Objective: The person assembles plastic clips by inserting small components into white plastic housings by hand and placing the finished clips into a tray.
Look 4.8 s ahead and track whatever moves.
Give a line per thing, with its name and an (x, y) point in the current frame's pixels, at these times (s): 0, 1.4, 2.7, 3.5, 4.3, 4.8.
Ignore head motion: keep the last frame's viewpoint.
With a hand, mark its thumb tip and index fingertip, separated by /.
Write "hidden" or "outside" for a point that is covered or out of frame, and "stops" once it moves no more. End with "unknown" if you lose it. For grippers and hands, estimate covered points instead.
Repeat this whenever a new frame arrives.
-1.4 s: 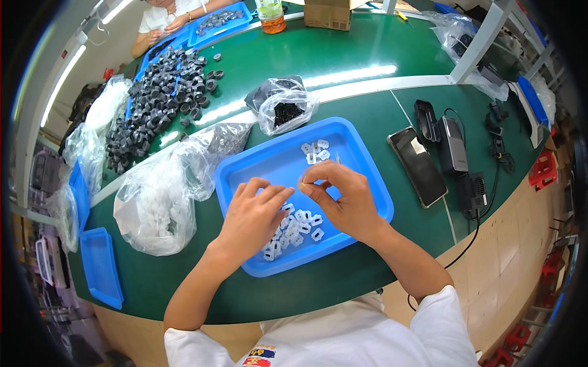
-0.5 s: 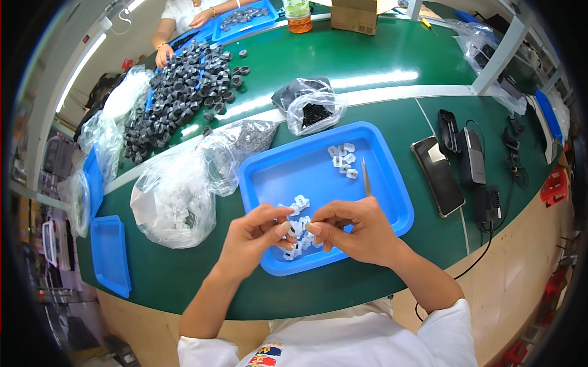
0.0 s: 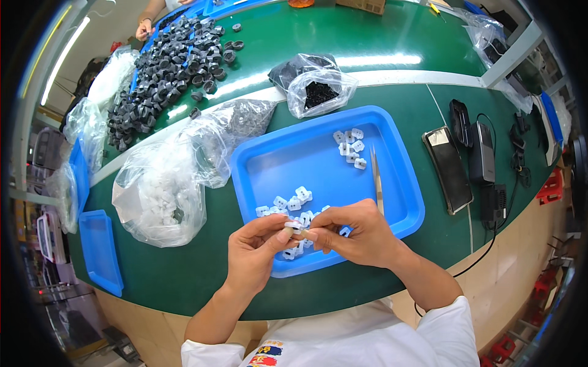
white plastic clip housing: (294, 227) (300, 236) (324, 199) hidden hidden hidden
small metal insert: hidden hidden hidden hidden (200, 147) (303, 240)
left hand: (284, 234)/(284, 215) (284, 242)/(286, 226) (281, 236)/(279, 213) (211, 163)/(220, 152) (203, 153)/(197, 143) (304, 242)/(299, 215)
right hand: (311, 234)/(309, 232) (313, 236)/(307, 238) (324, 212)/(322, 198) (354, 168)/(363, 150) (342, 179)/(348, 166) (308, 248)/(305, 234)

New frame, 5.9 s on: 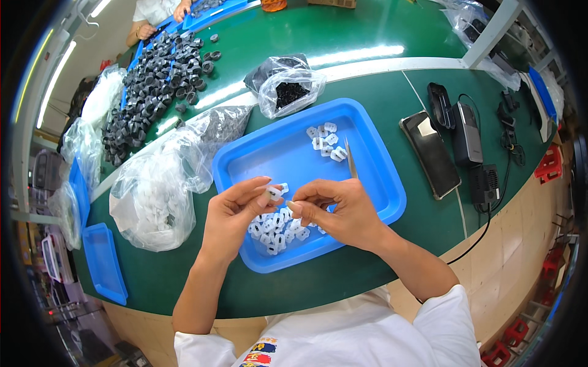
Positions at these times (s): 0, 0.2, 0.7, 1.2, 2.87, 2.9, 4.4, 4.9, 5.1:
white plastic clip housing: (274, 193) (281, 212) (274, 222) (278, 223) (284, 227) (284, 227) hidden hidden hidden
small metal insert: (288, 203) (287, 211) (281, 222) (286, 221) hidden hidden hidden hidden hidden
left hand: (267, 198)/(270, 180) (274, 217)/(273, 195) (260, 223)/(260, 208) (272, 228)/(275, 212) (272, 234)/(277, 220) (273, 234)/(278, 220) (197, 178)/(199, 164) (196, 166)/(199, 154) (200, 188)/(190, 165)
right hand: (295, 207)/(291, 199) (291, 214)/(290, 209) (288, 224)/(291, 219) (290, 223)/(296, 220) (294, 227)/(290, 230) (294, 227)/(290, 230) (319, 171)/(319, 151) (313, 181)/(312, 167) (306, 192)/(304, 172)

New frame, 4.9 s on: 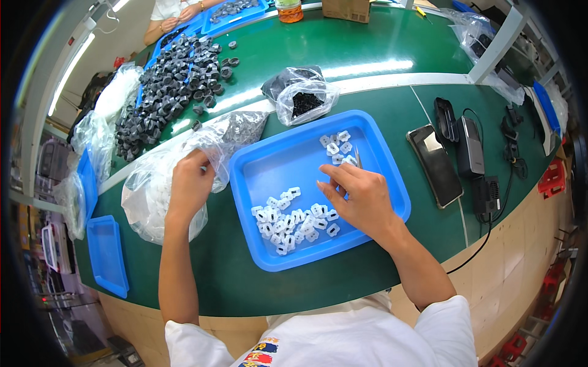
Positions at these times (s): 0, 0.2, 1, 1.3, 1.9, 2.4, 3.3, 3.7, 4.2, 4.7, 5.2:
white plastic clip housing: hidden hidden hidden hidden (292, 208) (291, 216) (298, 220) (298, 221) (297, 221) (298, 216) (338, 184)
small metal insert: hidden (215, 178) (330, 175) (314, 176) (301, 209) (299, 215) hidden hidden hidden hidden hidden
left hand: (212, 166)/(216, 155) (217, 186)/(208, 164) (281, 191)/(279, 170) (292, 201)/(301, 181) (285, 204)/(289, 193) (279, 215)/(279, 205) (284, 223)/(284, 213) (285, 224)/(287, 215) (284, 224)/(288, 214) (284, 219)/(286, 209) (204, 171)/(202, 160)
right hand: (324, 185)/(325, 172) (318, 196)/(317, 176) (341, 173)/(330, 179) (323, 189)/(315, 174) (305, 214)/(303, 208) (304, 218)/(302, 220) (308, 218)/(303, 219) (309, 219)/(304, 220) (307, 218)/(304, 221) (306, 218)/(304, 212) (336, 169)/(343, 148)

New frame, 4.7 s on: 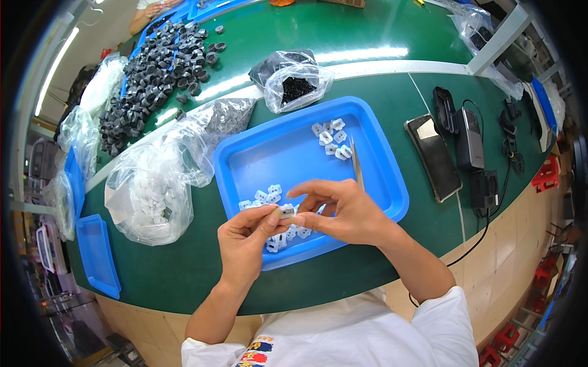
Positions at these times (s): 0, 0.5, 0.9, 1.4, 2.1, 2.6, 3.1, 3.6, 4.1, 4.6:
white plastic clip housing: (288, 212) (331, 177) (366, 149) stops
small metal insert: hidden hidden hidden hidden hidden (280, 232) (300, 203) (302, 196) (303, 202) (298, 209)
left hand: (273, 216)/(275, 204) (186, 165)/(184, 153) (205, 153)/(210, 137) (209, 139)/(209, 139) (267, 231)/(244, 189) (271, 233)/(237, 183) (251, 198)/(252, 182) (273, 204)/(281, 184) (262, 193)/(269, 182) (292, 230)/(290, 218)
right hand: (297, 215)/(295, 208) (329, 160)/(336, 138) (309, 185)/(311, 171) (316, 192)/(315, 180) (283, 248)/(268, 219) (288, 242)/(280, 226) (305, 206)/(302, 199) (308, 206)/(302, 196) (308, 209)/(304, 202) (310, 218)/(308, 212)

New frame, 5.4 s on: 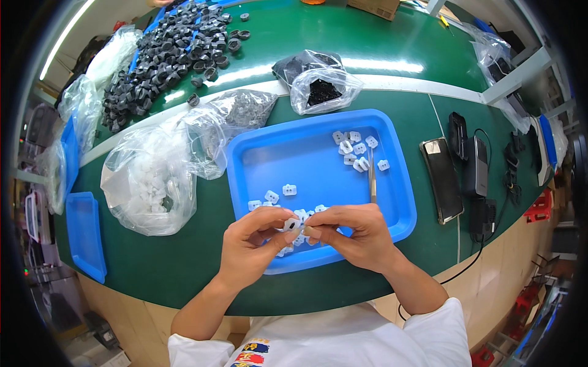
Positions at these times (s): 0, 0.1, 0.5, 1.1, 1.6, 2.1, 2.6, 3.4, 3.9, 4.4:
white plastic clip housing: (292, 225) (295, 227) (291, 229) (297, 232) (299, 233) (300, 230) (300, 228) (299, 226) (307, 212) hidden
left hand: (289, 237)/(291, 215) (291, 238)/(294, 216) (287, 235)/(289, 214) (285, 233)/(291, 219) (289, 236)/(295, 222) (289, 233)/(295, 219) (288, 231)/(294, 219) (287, 229)/(295, 217) (279, 223)/(277, 203) (212, 152)/(221, 132)
right hand: (315, 230)/(306, 220) (317, 229)/(306, 219) (313, 228)/(310, 222) (311, 236)/(312, 235) (313, 232)/(309, 236) (308, 233)/(309, 233) (309, 230)/(306, 229) (308, 229)/(306, 230) (307, 226)/(307, 208) (339, 180)/(346, 154)

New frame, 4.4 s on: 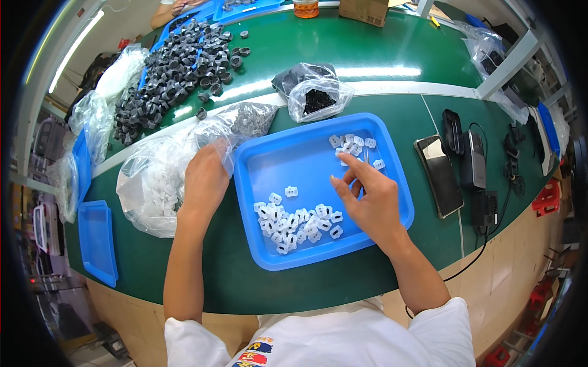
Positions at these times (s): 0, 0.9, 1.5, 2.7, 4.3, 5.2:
white plastic clip housing: hidden hidden hidden hidden (292, 230) (297, 242)
small metal insert: hidden hidden (237, 183) hidden (298, 235) hidden
left hand: (220, 161)/(228, 142) (218, 138)/(214, 133) (234, 189)/(232, 174) (296, 192)/(300, 185) (282, 235)/(286, 217) (285, 246)/(290, 224)
right hand: (336, 180)/(341, 156) (327, 192)/(330, 180) (310, 216)/(311, 193) (328, 187)/(323, 182) (304, 237)/(296, 207) (303, 249)/(293, 219)

